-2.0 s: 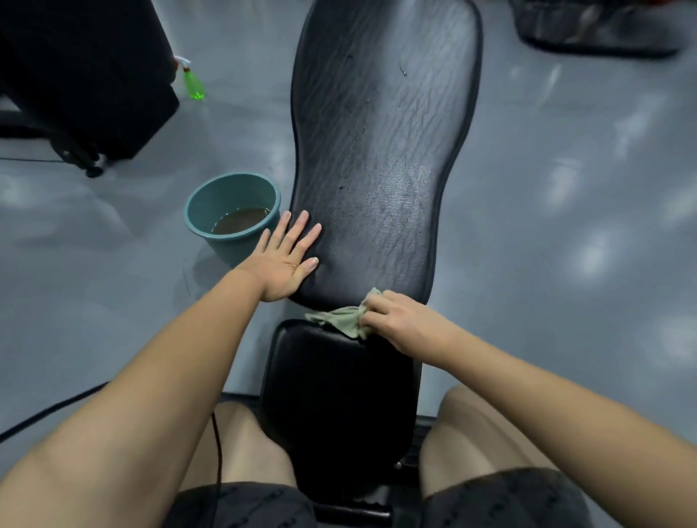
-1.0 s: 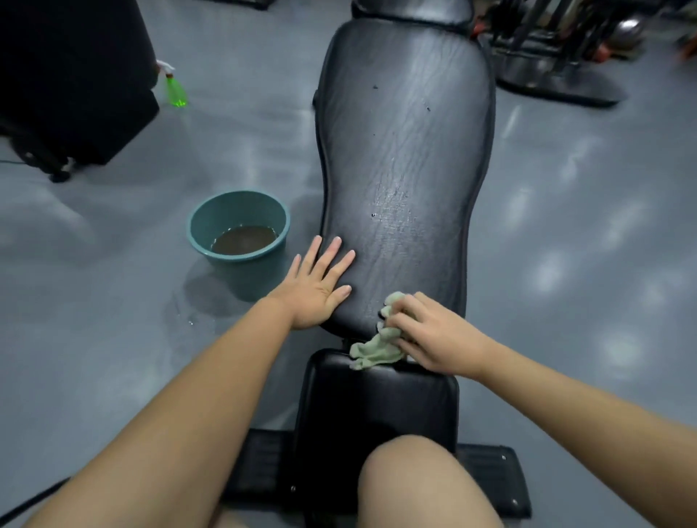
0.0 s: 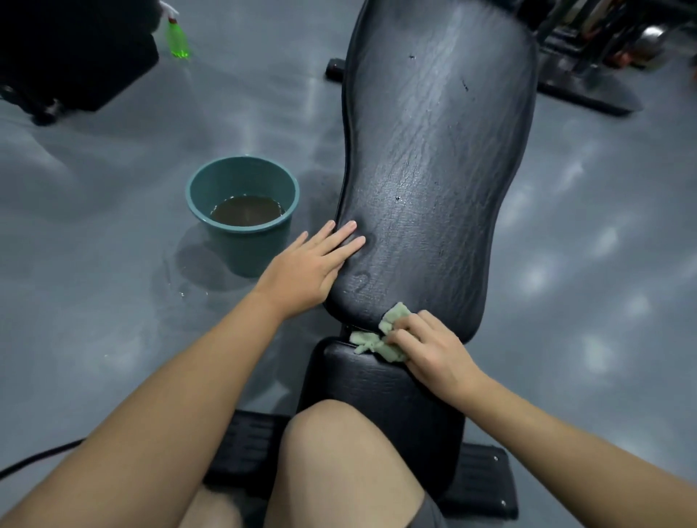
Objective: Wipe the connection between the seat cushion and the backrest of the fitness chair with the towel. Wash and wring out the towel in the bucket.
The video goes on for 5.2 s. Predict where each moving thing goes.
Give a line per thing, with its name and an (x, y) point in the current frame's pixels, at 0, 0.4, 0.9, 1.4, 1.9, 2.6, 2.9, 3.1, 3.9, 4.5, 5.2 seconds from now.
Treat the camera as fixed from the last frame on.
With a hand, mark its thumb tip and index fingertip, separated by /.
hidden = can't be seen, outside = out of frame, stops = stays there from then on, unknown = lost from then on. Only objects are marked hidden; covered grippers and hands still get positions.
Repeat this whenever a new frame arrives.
light green towel: (384, 335) (321, 318) (477, 351) (365, 249) (224, 162) (236, 157) (234, 185) (236, 190) (239, 188) (241, 187) (247, 219)
left hand: (336, 265)/(356, 242) (342, 264)/(359, 241) (332, 275)/(357, 244) (329, 235)/(351, 227) (205, 143)/(221, 160) (231, 155)/(230, 146) (224, 194)/(230, 187) (238, 205)/(235, 203) (255, 206)/(249, 226) (229, 168)/(238, 179) (220, 212)/(215, 212)
right hand: (402, 327)/(395, 333) (336, 307)/(330, 305) (478, 355)/(489, 351) (361, 253)/(366, 233) (224, 174)/(223, 156) (253, 189)/(240, 149) (242, 204)/(231, 183) (245, 212)/(243, 187) (263, 220)/(260, 206) (252, 206)/(254, 196) (251, 206)/(257, 214)

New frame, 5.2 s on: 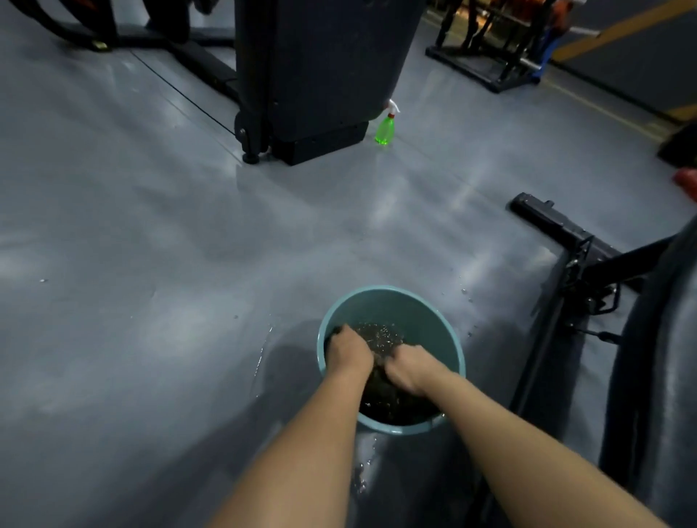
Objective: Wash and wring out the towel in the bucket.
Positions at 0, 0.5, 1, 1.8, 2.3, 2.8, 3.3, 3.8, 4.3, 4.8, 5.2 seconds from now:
light green towel: (378, 372) (403, 318) (391, 344) (391, 376) (396, 372) (401, 397) (384, 364) (405, 406) (379, 345) (393, 402) (384, 338)
left hand: (352, 347)/(346, 338) (381, 330)/(397, 350) (379, 327)/(396, 327) (386, 333)/(384, 353) (405, 327)/(399, 354) (366, 359)/(354, 344) (375, 322)/(370, 335) (373, 382)/(367, 382) (369, 306)/(380, 321) (363, 383)/(356, 358) (365, 318)/(382, 322)
right hand: (393, 364)/(392, 372) (430, 296)/(407, 300) (399, 324)/(386, 346) (398, 350)/(388, 358) (409, 330)/(401, 338) (385, 371)/(386, 383) (386, 324)/(381, 342) (387, 399)/(388, 399) (379, 306)/(367, 325) (376, 369)/(378, 370) (376, 317)/(381, 336)

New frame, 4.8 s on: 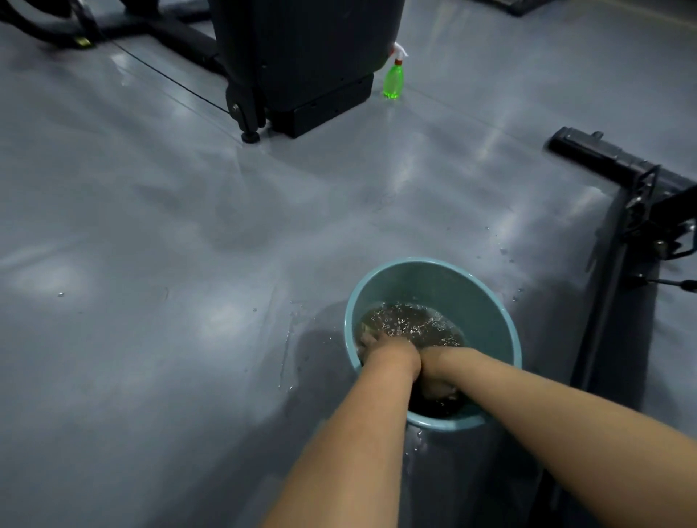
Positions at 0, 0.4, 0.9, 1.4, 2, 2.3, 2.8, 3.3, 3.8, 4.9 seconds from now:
light green towel: (436, 389) (417, 321) (421, 323) (435, 387) (418, 321) (428, 355) (429, 330) (435, 296) (431, 313) (436, 293)
left hand: (398, 372)/(387, 343) (392, 299)/(412, 302) (404, 303)/(418, 311) (404, 363)/(391, 344) (398, 285)/(410, 291) (391, 326)/(378, 310) (385, 338)/(386, 347) (417, 284)/(445, 321) (422, 273)/(457, 291) (446, 314)/(433, 312)
right hand: (411, 354)/(414, 353) (405, 298)/(412, 320) (414, 273)/(414, 290) (431, 380)/(418, 344) (413, 287)/(408, 305) (415, 333)/(413, 322) (424, 294)/(424, 301) (434, 260)/(440, 280) (449, 323)/(433, 296) (458, 317)/(442, 316)

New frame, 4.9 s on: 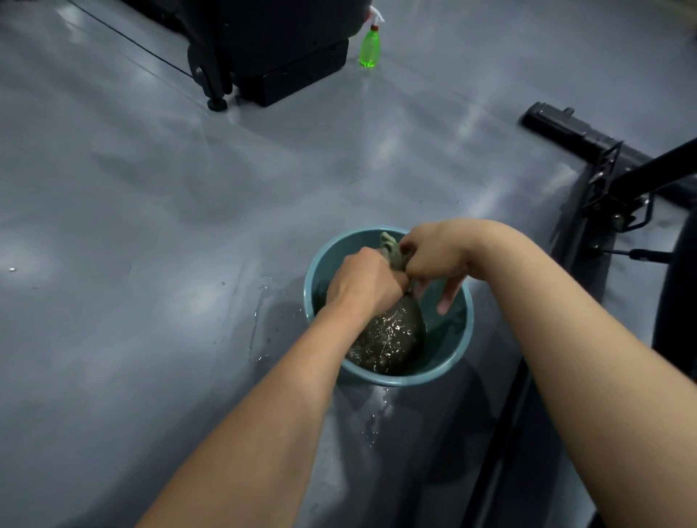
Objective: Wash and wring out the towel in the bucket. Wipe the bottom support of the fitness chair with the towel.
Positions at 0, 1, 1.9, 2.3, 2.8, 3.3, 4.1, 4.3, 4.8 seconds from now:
light green towel: (395, 259) (416, 288) (360, 240) (361, 282) hidden hidden (379, 261) (495, 215) hidden
left hand: (405, 279)/(394, 279) (403, 214)/(396, 241) (366, 216)/(376, 221) (376, 239)/(404, 244) (396, 233)/(421, 233) (391, 241)/(403, 242) (352, 199)/(395, 233) (462, 135)/(483, 181) unknown
right hand: (415, 282)/(400, 281) (393, 234)/(381, 240) (388, 214)/(375, 229) (377, 236)/(388, 238) (395, 213)/(399, 215) (405, 231)/(392, 220) (373, 204)/(368, 232) (483, 178)/(445, 205) unknown

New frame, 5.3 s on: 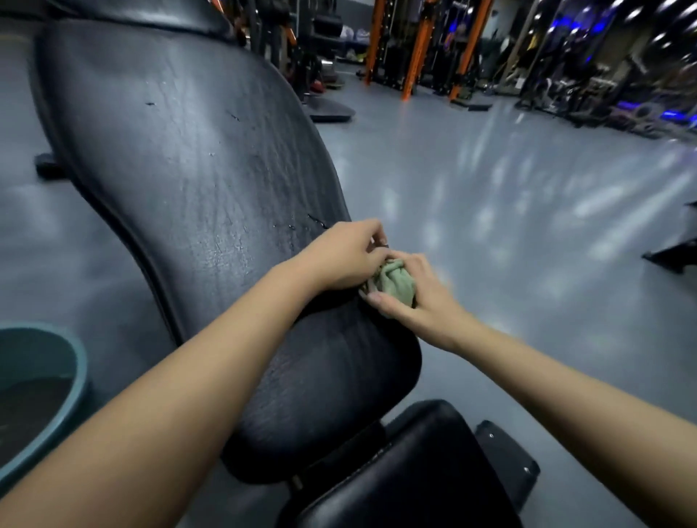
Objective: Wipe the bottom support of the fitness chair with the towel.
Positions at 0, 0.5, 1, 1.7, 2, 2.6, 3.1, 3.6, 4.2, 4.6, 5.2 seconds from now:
light green towel: (394, 282) (430, 337) (484, 431) (504, 487) (481, 460) outside (428, 409) (518, 527) (437, 421) (417, 403) (419, 432)
left hand: (390, 248)/(384, 248) (397, 301)/(389, 284) (428, 338)/(400, 342) (425, 338)/(398, 342) (425, 336)/(399, 343) (427, 339)/(399, 341) (427, 340)/(401, 342) (427, 341)/(399, 340) (426, 342)/(402, 345) (392, 329)/(398, 308) (371, 346)/(378, 321)
right hand: (370, 302)/(377, 261) (427, 347)/(429, 331) (481, 446)/(470, 406) (496, 503)/(496, 466) (471, 474)/(474, 440) outside/(508, 523) (421, 424)/(418, 390) outside/(505, 507) (429, 422)/(435, 405) (405, 399)/(411, 389) (422, 452)/(407, 425)

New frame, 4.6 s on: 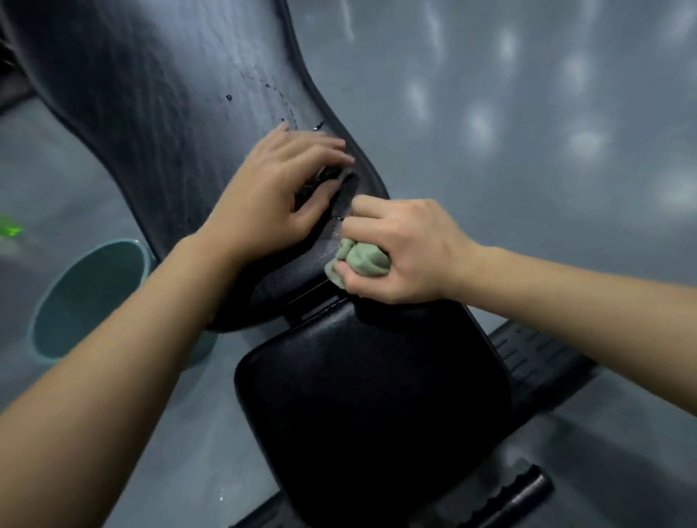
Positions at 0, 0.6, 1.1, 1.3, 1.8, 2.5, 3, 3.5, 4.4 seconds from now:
light green towel: (358, 260) (350, 289) (410, 279) (383, 302) (270, 376) (382, 294) (248, 392) (295, 338) (250, 366)
left hand: (333, 184)/(347, 159) (317, 209)/(331, 180) (329, 217)/(329, 180) (333, 219)/(331, 176) (336, 220)/(332, 180) (278, 267)/(297, 221) (243, 267)/(287, 237) (251, 272)/(281, 243) (254, 279)/(279, 248)
right hand: (333, 256)/(358, 247) (337, 305)/(343, 283) (414, 302)/(384, 288) (387, 323)/(364, 306) (272, 379)/(256, 359) (367, 296)/(387, 278) (245, 416)/(247, 378) (282, 346)/(307, 326) (241, 380)/(258, 346)

